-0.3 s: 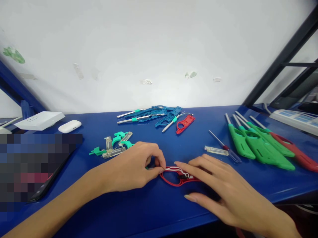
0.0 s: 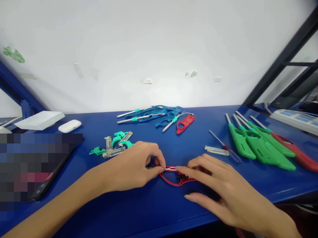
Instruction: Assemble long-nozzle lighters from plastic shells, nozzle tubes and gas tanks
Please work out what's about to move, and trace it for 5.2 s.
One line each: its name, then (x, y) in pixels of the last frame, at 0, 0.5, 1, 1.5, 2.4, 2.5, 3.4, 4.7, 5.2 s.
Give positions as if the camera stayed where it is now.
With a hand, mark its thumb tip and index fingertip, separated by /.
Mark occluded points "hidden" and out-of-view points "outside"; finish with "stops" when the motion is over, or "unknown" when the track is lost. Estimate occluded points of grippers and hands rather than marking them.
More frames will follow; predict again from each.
green plastic trigger: (127, 144) (127, 144) (127, 144) (128, 144) (130, 144) (130, 144) (169, 158) (176, 166) (177, 168)
left hand: (163, 168)/(163, 174) (163, 169)/(164, 175) (164, 170)/(166, 176) (152, 142)/(152, 147) (133, 146)/(132, 147) (133, 145)/(132, 147) (166, 159)/(170, 158) (168, 161)/(182, 164) (173, 166)/(175, 166)
right hand: (189, 193)/(176, 171) (188, 193)/(177, 170) (189, 194)/(177, 172) (193, 178)/(186, 174) (193, 175)/(188, 174) (193, 175)/(189, 174) (193, 178)/(193, 178) (199, 174)/(189, 164) (200, 176)/(191, 167)

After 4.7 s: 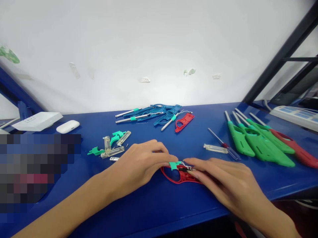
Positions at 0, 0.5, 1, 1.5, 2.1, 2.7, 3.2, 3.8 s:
left hand: (166, 160)/(180, 163) (171, 165)/(173, 165) (170, 162)/(174, 162) (171, 161)/(173, 162) (170, 163)/(174, 166) stops

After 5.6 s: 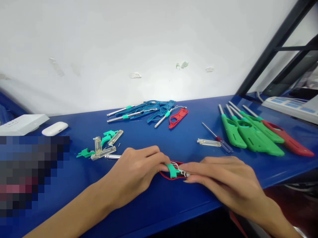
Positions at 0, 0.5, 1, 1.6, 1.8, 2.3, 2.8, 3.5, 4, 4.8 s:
green plastic trigger: (172, 171) (172, 173) (172, 164) (172, 168) stops
left hand: (163, 162)/(170, 165) (164, 164)/(170, 168) (163, 160)/(170, 160) (163, 159)/(169, 164) (163, 159)/(168, 164) (160, 160)/(171, 164) (159, 160)/(170, 164) (158, 159)/(170, 162) (153, 159)/(170, 161) (154, 159)/(171, 163)
right hand: (191, 177)/(181, 166) (191, 178)/(180, 166) (188, 172)/(180, 161) (188, 174)/(180, 166) (189, 177)/(181, 169) (191, 177)/(181, 174) (187, 185)/(180, 176) (187, 187)/(180, 177) (186, 186)/(180, 176) (189, 169)/(181, 166)

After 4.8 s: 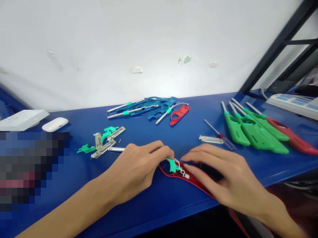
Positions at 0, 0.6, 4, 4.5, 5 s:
left hand: (154, 156)/(172, 160) (152, 155)/(159, 167) (149, 159)/(157, 172) (149, 160)/(156, 173) (147, 164)/(156, 176)
right hand: (191, 166)/(183, 163) (191, 171)/(177, 171) unknown

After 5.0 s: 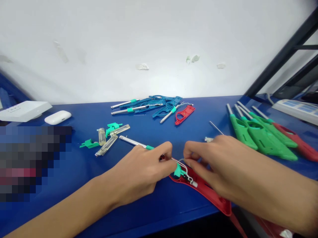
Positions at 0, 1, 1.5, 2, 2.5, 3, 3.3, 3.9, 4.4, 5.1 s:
red lighter shell with nozzle tube and wires: (187, 178) (187, 178) (187, 177) (187, 176) (187, 176) (186, 174) (188, 174) (186, 173) stops
green plastic trigger: (178, 171) (178, 170) (178, 170) (179, 169) (179, 169) (180, 166) stops
left hand: (153, 162)/(161, 175) (154, 164)/(158, 177) (153, 162)/(159, 177) (155, 162)/(159, 177) (159, 158)/(159, 176) (163, 156)/(163, 168) (163, 157)/(165, 167) (162, 155)/(169, 163) (158, 155)/(174, 162) (160, 154)/(178, 160)
right hand: (190, 161)/(198, 166) (195, 166)/(195, 167) (194, 159)/(192, 165) (194, 166)/(188, 166) (192, 169)/(190, 174) (194, 180)/(187, 163) (191, 183)/(184, 168) (198, 180)/(187, 172) stops

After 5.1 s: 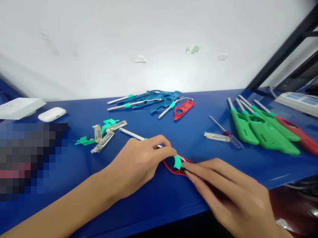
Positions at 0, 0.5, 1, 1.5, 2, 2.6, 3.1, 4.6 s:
left hand: (157, 150)/(175, 157) (159, 152)/(177, 160) (167, 161)/(177, 162) (170, 162)/(179, 163) (165, 156)/(172, 161) (161, 156)/(171, 161) (161, 159)/(174, 163) (163, 159)/(176, 163)
right hand: (196, 176)/(185, 167) (197, 176)/(184, 170) (197, 175)/(189, 170) (189, 173)/(188, 172) (190, 177)/(194, 176) (188, 177)/(191, 177) (190, 177)/(191, 178) (184, 173)/(189, 176)

